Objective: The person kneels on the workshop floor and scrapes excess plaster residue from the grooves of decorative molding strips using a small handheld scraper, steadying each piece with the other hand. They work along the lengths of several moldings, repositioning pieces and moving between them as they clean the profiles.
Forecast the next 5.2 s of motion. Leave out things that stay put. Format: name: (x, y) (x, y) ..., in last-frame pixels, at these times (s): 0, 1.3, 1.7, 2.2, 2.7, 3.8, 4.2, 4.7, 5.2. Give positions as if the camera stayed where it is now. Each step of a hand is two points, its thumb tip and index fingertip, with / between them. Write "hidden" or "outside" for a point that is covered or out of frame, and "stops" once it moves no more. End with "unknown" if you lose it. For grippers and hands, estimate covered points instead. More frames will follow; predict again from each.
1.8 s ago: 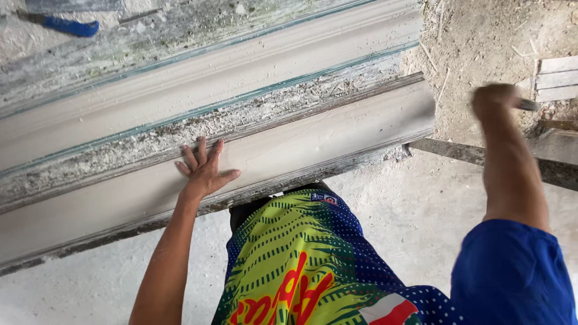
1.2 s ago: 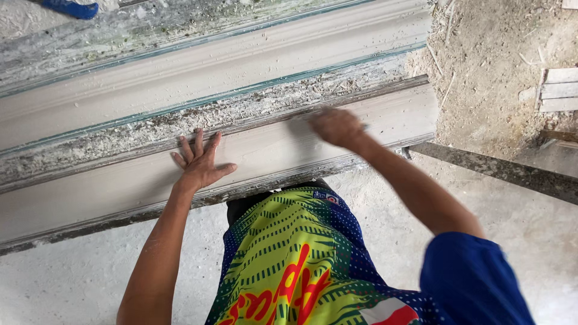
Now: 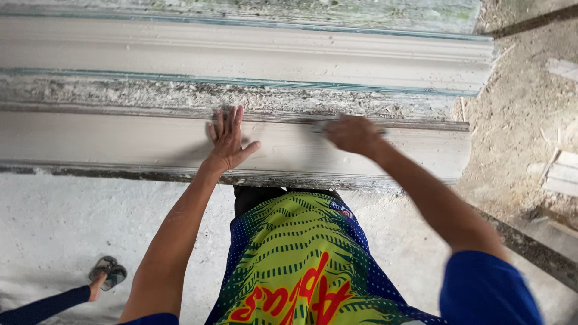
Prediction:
small metal hand scraper: (332, 127) (255, 171) (153, 176) (10, 177) outside outside outside outside outside
left hand: (261, 145)/(239, 108) (188, 158)/(180, 146) (112, 178)/(102, 170) (39, 208)/(35, 205) outside outside outside outside outside
right hand: (325, 134)/(323, 124) (239, 174)/(239, 158) (146, 184)/(153, 169) outside/(10, 170) outside outside outside outside outside

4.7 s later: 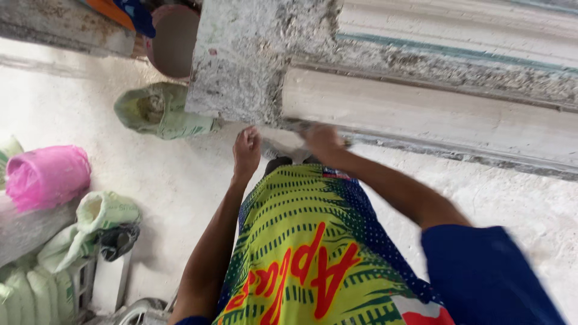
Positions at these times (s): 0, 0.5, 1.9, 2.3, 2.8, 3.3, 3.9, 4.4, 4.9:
small metal hand scraper: (309, 132) (295, 126) (299, 147) (297, 148) (295, 140) (299, 133) (299, 129) (298, 128) (295, 140)
left hand: (258, 135)/(255, 128) (262, 130)/(259, 122) (311, 120)/(303, 118) (309, 119)/(305, 116) (313, 120)/(309, 114) (313, 117)/(310, 115) (320, 117)/(315, 114) (316, 116)/(309, 109) (291, 125)/(293, 114)
right hand: (318, 136)/(297, 123) (311, 141)/(300, 123) (293, 148)/(295, 154) (294, 149)/(297, 153) (292, 136)/(295, 141) (292, 134)/(295, 137) (290, 133)/(293, 137) (292, 127)/(295, 133) (293, 133)/(291, 141)

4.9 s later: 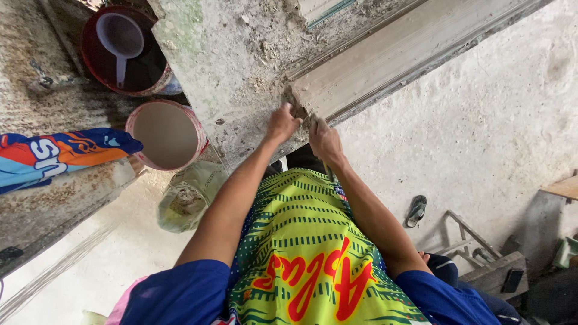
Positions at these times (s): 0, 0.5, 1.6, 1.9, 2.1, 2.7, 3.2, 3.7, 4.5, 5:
small metal hand scraper: (314, 126) (308, 118) (309, 118) (303, 112) (305, 113) (312, 106) (315, 124) (312, 121) (315, 122) (318, 121)
left hand: (299, 118)/(292, 109) (300, 111)/(298, 112) (299, 106)/(297, 104) (296, 108)/(295, 108) (294, 107)/(293, 108) (306, 123)/(306, 124) (305, 130)/(306, 128) (304, 128)/(304, 125) (306, 126)/(304, 129) (306, 129)/(302, 132)
right hand: (309, 122)/(311, 130) (304, 119)/(309, 116) (305, 123)/(310, 125) (300, 113)/(306, 114) (302, 115)/(308, 117) (308, 99)/(312, 110) (305, 108)/(310, 108) (301, 107)/(309, 106) (302, 103)/(308, 103) (303, 97)/(310, 97)

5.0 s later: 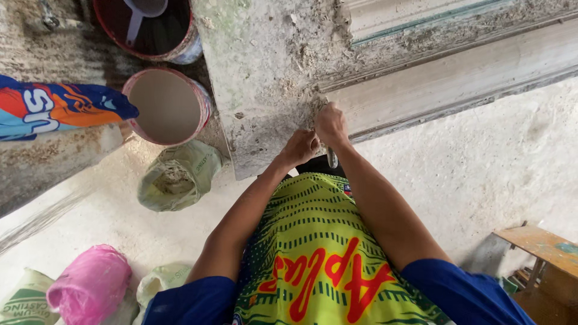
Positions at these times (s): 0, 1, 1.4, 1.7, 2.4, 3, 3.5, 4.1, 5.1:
small metal hand scraper: (331, 137) (358, 149) (320, 169) (313, 151) (312, 160) (312, 117) (299, 122) (308, 146) (293, 143)
left hand: (317, 142)/(312, 143) (313, 139)/(304, 147) (328, 113)/(320, 116) (320, 111)/(314, 113) (317, 109)/(310, 114) (324, 110)/(319, 108) (336, 95)/(321, 98) (283, 127)/(284, 123) (254, 106)/(252, 89)
right hand: (323, 111)/(328, 112) (343, 135)/(345, 132) (318, 178)/(317, 162) (307, 159)/(309, 145) (304, 155)/(308, 135) (302, 135)/(305, 117) (298, 129)/(296, 115) (305, 155)/(308, 137) (288, 146)/(293, 127)

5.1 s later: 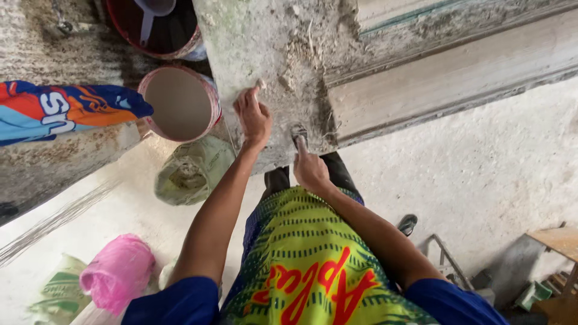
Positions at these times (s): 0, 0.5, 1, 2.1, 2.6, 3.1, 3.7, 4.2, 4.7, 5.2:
small metal hand scraper: (300, 141) (279, 123) (264, 124) (297, 73) (330, 82) (346, 80) (329, 2) outside (309, 7) (228, 90)
left hand: (258, 103)/(256, 86) (242, 110)/(234, 91) (229, 115)/(220, 102) (230, 128)/(220, 113) (231, 127)/(222, 114) (243, 109)/(235, 95) (254, 110)/(247, 95) (245, 116)/(239, 102) (234, 121)/(225, 108) (211, 135)/(200, 125)
right hand: (295, 144)/(300, 124) (274, 128)/(278, 102) (261, 133)/(266, 115) (293, 80)/(295, 49) (322, 79)/(331, 56) (342, 75)/(341, 46) (329, 22)/outside (322, 10)/outside (298, 25)/(307, 15) (236, 90)/(248, 92)

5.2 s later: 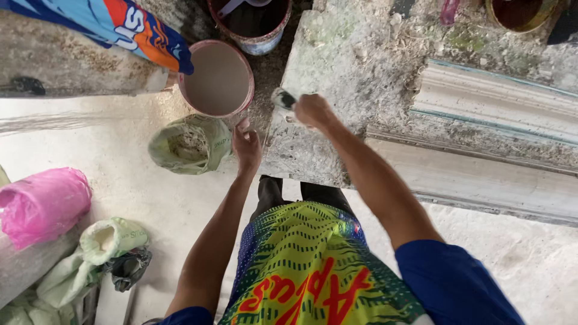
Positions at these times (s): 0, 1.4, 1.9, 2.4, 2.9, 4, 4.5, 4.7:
small metal hand scraper: (289, 102) (270, 159) (368, 212) (350, 186) (367, 194) (482, 207) (410, 198) (494, 216)
left hand: (250, 129)/(245, 116) (230, 149)/(228, 141) (256, 140)/(251, 141) (292, 143)/(286, 142) (317, 153)/(311, 145) (387, 178)/(381, 143) stops
right hand: (297, 106)/(304, 113) (282, 165)/(280, 155) (366, 200)/(370, 194) (358, 183)/(356, 180) (382, 190)/(375, 188) (483, 200)/(473, 199) (430, 192)/(428, 189) (511, 205)/(496, 201)

